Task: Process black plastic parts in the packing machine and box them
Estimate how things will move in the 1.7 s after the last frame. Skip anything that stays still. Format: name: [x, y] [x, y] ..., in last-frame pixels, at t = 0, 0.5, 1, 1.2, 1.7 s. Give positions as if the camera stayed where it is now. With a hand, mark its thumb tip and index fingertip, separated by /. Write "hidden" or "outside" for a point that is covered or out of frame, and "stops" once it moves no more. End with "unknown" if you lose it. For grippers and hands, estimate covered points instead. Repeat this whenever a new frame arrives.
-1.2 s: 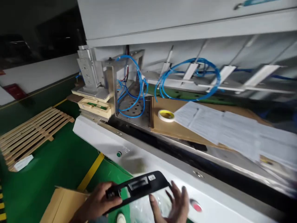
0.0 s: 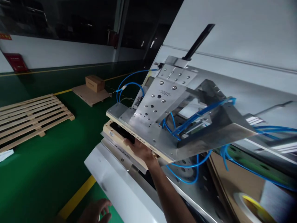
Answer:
long black plastic part: [132, 165] [130, 141] [124, 142] [124, 142] hidden
left hand: [110, 213]/[111, 207] [118, 136]/[117, 127] [111, 188]/[112, 176] outside outside

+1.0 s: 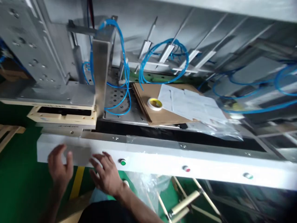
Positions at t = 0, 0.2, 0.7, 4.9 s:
left hand: [73, 151]/[68, 144] [114, 179]/[115, 169] [127, 185]/[127, 177] outside
right hand: [93, 168]/[89, 156] [134, 194]/[127, 188] [249, 192]/[255, 188] outside

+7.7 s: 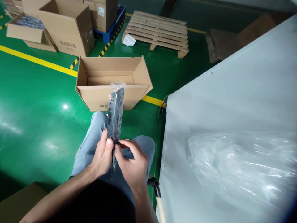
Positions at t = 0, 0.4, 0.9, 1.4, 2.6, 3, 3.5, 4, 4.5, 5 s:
long black plastic part: [115, 124] [118, 125] [121, 126] hidden [117, 155] [120, 157] [115, 164] [115, 164] [125, 156] [125, 164]
small clear plastic bag: [115, 123] [119, 123] [122, 123] [112, 122] [122, 159] [126, 162] [123, 167] [122, 167] [131, 162] [130, 166]
right hand: [119, 144]/[117, 142] [120, 143]/[118, 144] [121, 145]/[119, 148] [116, 149]/[122, 142] [146, 131]/[144, 132] [155, 127]/[153, 131] [165, 133]/[157, 130] [160, 129]/[156, 132] [166, 133]/[167, 133] [167, 133]/[175, 132]

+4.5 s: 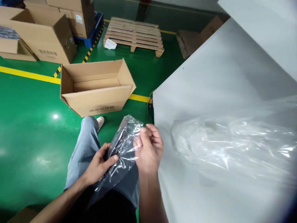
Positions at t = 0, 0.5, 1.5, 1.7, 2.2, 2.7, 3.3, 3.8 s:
long black plastic part: [113, 155] [114, 162] [92, 129] [90, 130] [89, 130] [90, 133] [99, 145] [96, 130]
small clear plastic bag: [118, 159] [117, 163] [96, 127] [93, 128] [92, 127] [102, 139] [113, 138] [99, 120]
left hand: [117, 156]/[116, 149] [115, 159]/[116, 156] [98, 129]/[94, 131] [94, 127]/[92, 131] [93, 127]/[91, 133] [85, 126]/[99, 130] [103, 146]/[102, 142] [103, 130]/[100, 130]
right hand: [141, 126]/[145, 126] [144, 126]/[152, 124] [99, 162]/[105, 143] [106, 154]/[104, 149] [104, 155]/[101, 155] [138, 146]/[133, 146] [125, 141]/[126, 134] [103, 151]/[100, 151]

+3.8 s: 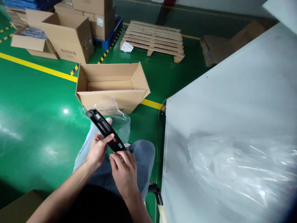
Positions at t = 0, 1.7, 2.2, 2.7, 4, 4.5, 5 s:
long black plastic part: [107, 131] [117, 83] [111, 91] hidden [137, 102] [141, 104] [139, 99]
small clear plastic bag: [111, 123] [125, 81] [117, 92] hidden [118, 87] stops
left hand: [114, 133]/[111, 133] [119, 79]/[117, 80] [109, 87]/[108, 88] unknown
right hand: [111, 155]/[109, 154] [126, 111]/[124, 111] unknown

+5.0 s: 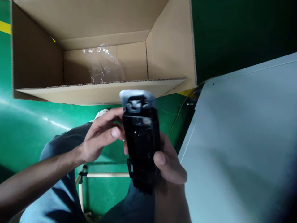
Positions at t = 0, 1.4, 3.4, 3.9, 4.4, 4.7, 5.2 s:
long black plastic part: [141, 144] [164, 137] [181, 146] [189, 145] [168, 113] [87, 41] [102, 45]
left hand: [120, 123]/[131, 119] [107, 95]/[123, 111] [115, 102]/[116, 121] [113, 102]/[118, 105] [137, 130]/[141, 111] [93, 61]/[95, 70] [109, 55]/[99, 56]

